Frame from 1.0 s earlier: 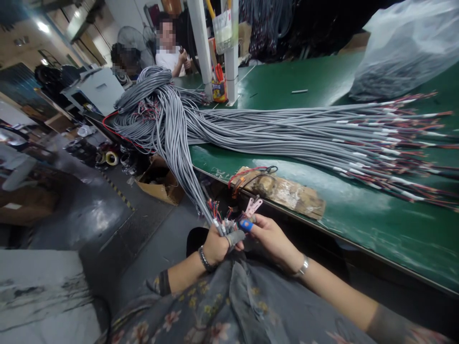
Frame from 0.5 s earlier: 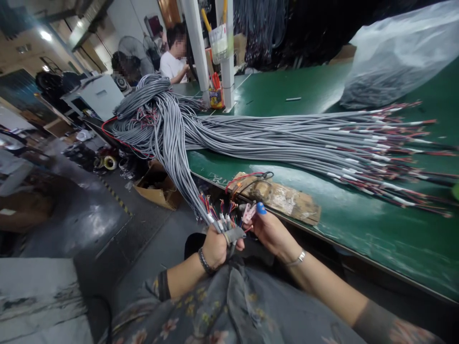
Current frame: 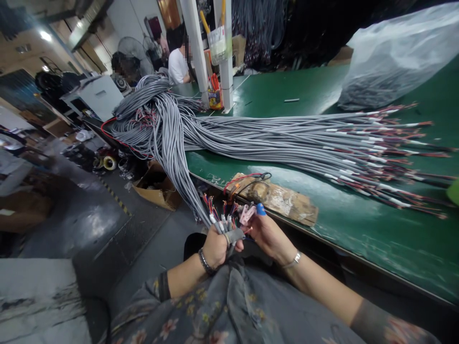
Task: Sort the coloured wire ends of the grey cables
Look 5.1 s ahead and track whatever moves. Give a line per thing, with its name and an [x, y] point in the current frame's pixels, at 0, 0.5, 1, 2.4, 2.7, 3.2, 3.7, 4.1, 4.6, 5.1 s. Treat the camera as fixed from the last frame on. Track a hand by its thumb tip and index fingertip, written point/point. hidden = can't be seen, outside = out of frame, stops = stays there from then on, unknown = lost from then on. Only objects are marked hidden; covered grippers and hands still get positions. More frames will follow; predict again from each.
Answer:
left hand: [245, 229]/[240, 238] [242, 227]/[239, 238] [243, 226]/[239, 236] [240, 227]/[236, 237] [245, 226]/[239, 235] [241, 236]/[236, 248] [243, 236]/[237, 246] [246, 240]/[239, 253] [242, 236]/[239, 248] [234, 232]/[234, 242]
right hand: [257, 204]/[243, 214] [250, 209]/[245, 217] [254, 206]/[249, 219] [256, 205]/[245, 216] [253, 205]/[245, 214] [245, 229]/[242, 234] [247, 226]/[243, 230] [235, 231]/[238, 236] [234, 231]/[239, 235] [240, 226]/[242, 230]

